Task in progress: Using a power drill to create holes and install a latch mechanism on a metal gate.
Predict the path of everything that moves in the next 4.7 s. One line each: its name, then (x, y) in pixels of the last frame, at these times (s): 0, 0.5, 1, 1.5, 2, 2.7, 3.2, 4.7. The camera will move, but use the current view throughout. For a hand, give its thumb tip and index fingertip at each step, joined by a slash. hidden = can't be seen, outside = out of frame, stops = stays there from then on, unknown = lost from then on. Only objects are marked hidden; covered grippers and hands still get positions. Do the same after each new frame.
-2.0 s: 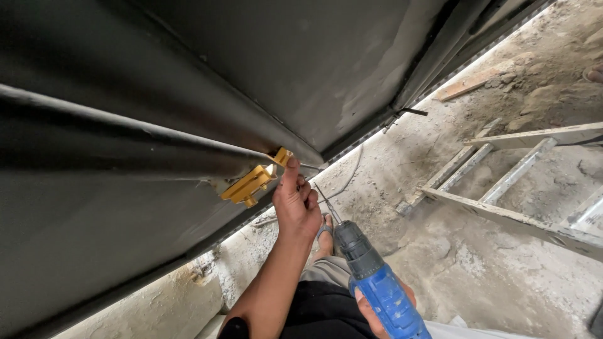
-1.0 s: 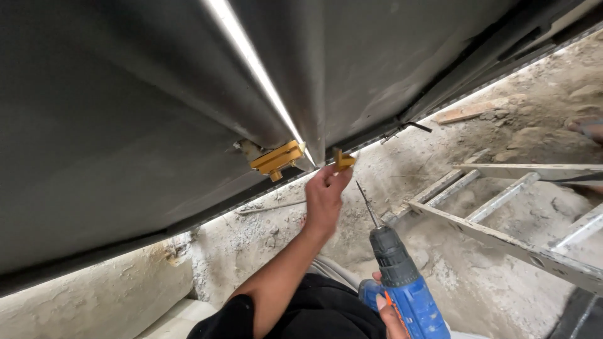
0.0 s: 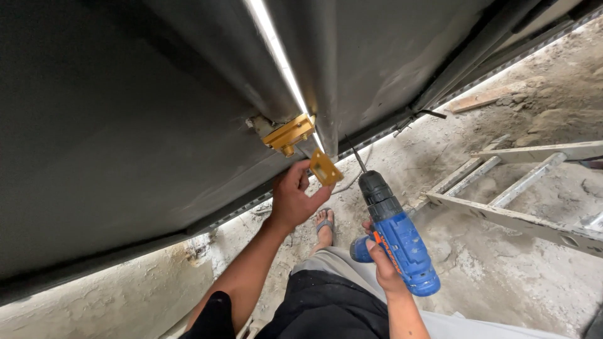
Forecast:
blue cordless drill: (396, 234) (418, 267) (450, 271) (419, 247) (443, 261) (455, 260) (450, 258) (459, 269)
small brass latch keeper: (325, 169) (289, 182) (301, 180) (294, 173) (302, 166) (303, 172) (303, 174) (328, 127)
left hand: (329, 184)/(317, 164) (288, 205)/(295, 175) (292, 172)/(301, 170) (287, 157)/(296, 166) (289, 151)/(304, 159) (288, 156)/(304, 164) (289, 158)/(306, 164) (332, 132)/(324, 139)
right hand: (370, 242)/(374, 219) (388, 274)/(394, 248) (414, 283)/(421, 249) (393, 266)/(387, 236) (412, 281)/(412, 245) (426, 279)/(428, 241) (421, 276)/(422, 237) (433, 287)/(434, 243)

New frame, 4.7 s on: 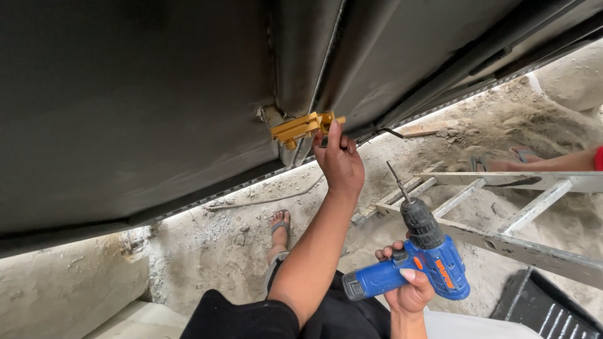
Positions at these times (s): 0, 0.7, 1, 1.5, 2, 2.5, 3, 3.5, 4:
blue cordless drill: (429, 256) (440, 263) (438, 266) (435, 267) (434, 265) (396, 226) (373, 169) (367, 145) (360, 141)
left hand: (334, 126)/(321, 133) (328, 124)/(326, 115) (327, 123)/(326, 114) (325, 127)/(326, 116) (331, 139)/(323, 134) (337, 123)/(332, 117) (333, 120)/(323, 132) (327, 131)/(322, 134) (299, 139)/(285, 167)
right hand: (407, 271)/(408, 235) (418, 280)/(417, 245) (417, 282)/(416, 247) (416, 283)/(415, 249) (414, 281)/(415, 244) (390, 245)/(399, 201) (363, 184)/(371, 142) (357, 161)/(361, 114) (350, 155)/(358, 117)

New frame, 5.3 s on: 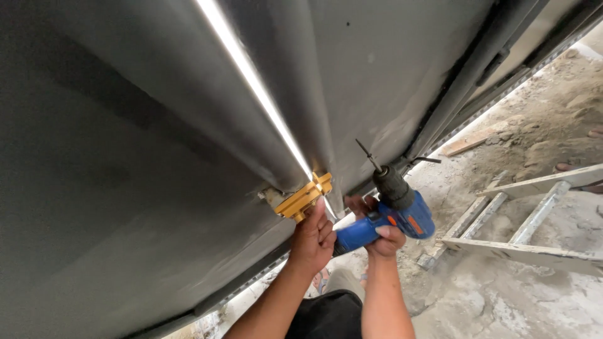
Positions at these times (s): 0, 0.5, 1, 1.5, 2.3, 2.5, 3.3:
blue cordless drill: (394, 213) (445, 265) (445, 264) (434, 261) (401, 258) (399, 258) (381, 263)
left hand: (323, 195)/(316, 214) (328, 189)/(325, 197) (330, 186)/(323, 191) (328, 183)/(323, 195) (329, 181)/(322, 191) (328, 181)/(324, 188) (324, 181)/(323, 203)
right hand: (379, 232)/(378, 191) (430, 288)/(420, 254) (424, 283)/(418, 247) (411, 277)/(407, 244) (382, 270)/(375, 252) (380, 270)/(371, 258) (384, 240)/(391, 255)

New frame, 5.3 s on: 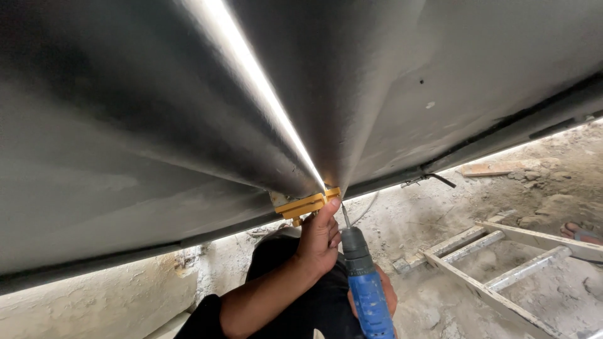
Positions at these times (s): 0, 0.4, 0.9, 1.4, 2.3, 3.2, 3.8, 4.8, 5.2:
blue cordless drill: (366, 287) (363, 290) (365, 288) (361, 288) (364, 290) (363, 291) (363, 290) (411, 263) (400, 254)
small brass latch keeper: (333, 195) (331, 197) (332, 194) (330, 195) (329, 196) (329, 197) (329, 198) (328, 202) (322, 205)
left hand: (339, 203)/(323, 218) (338, 203)/(322, 220) (337, 203)/(324, 224) (336, 203)/(324, 224) (335, 204)/(326, 227) (335, 206)/(329, 226) (335, 206)/(339, 210) (335, 206)/(331, 216) (326, 210)/(331, 220)
right hand: (352, 282)/(362, 288) (354, 283)/(363, 286) (348, 286)/(360, 272) (351, 284)/(358, 270) (363, 283)/(369, 266) (364, 281)/(370, 266) (365, 282)/(369, 268) (383, 264)/(390, 249) (374, 251)/(372, 235)

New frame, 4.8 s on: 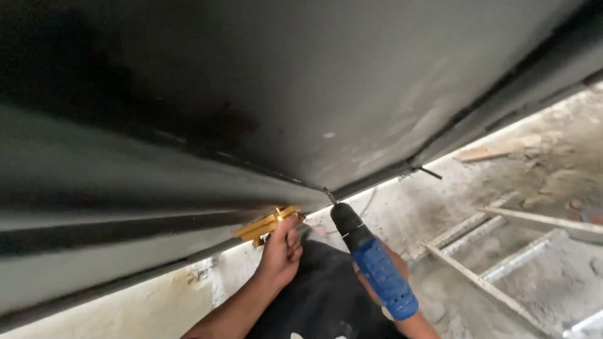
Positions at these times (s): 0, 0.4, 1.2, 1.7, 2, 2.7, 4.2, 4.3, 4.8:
blue cordless drill: (373, 262) (362, 255) (351, 263) (348, 276) (352, 287) (357, 290) (393, 320) (399, 324) (393, 315)
left hand: (293, 216)/(291, 226) (285, 221)/(291, 229) (281, 221)/(295, 225) (291, 225)/(301, 221) (292, 223)/(303, 218) (281, 256)/(292, 249) (288, 218)/(290, 224) (285, 217)/(297, 217) (297, 220)/(307, 213)
right hand: (346, 265)/(352, 250) (337, 254)/(336, 238) (327, 261)/(341, 235) (330, 277)/(339, 258) (333, 286)/(343, 268) (336, 292)/(344, 280) (365, 322)/(367, 300) (369, 323)/(374, 300) (366, 319)/(370, 293)

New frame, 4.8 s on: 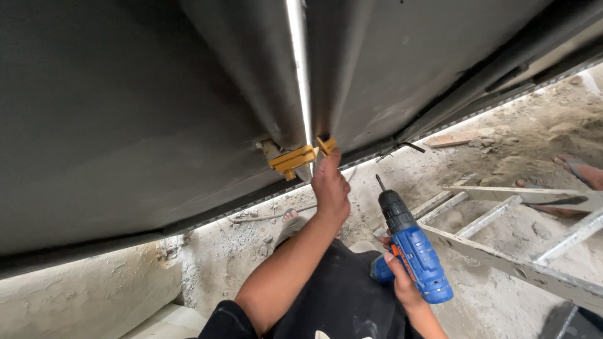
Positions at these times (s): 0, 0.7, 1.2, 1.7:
blue cordless drill: (413, 249) (410, 264) (405, 289) (333, 298)
small brass latch keeper: (327, 146) (338, 238) (376, 264) (300, 295)
left hand: (335, 154)/(340, 152) (321, 239)/(338, 237) (363, 267)/(356, 265) (285, 291)/(289, 290)
right hand: (387, 254)/(390, 233) (383, 268)/(383, 249) (379, 291)/(390, 268) (313, 316)/(318, 296)

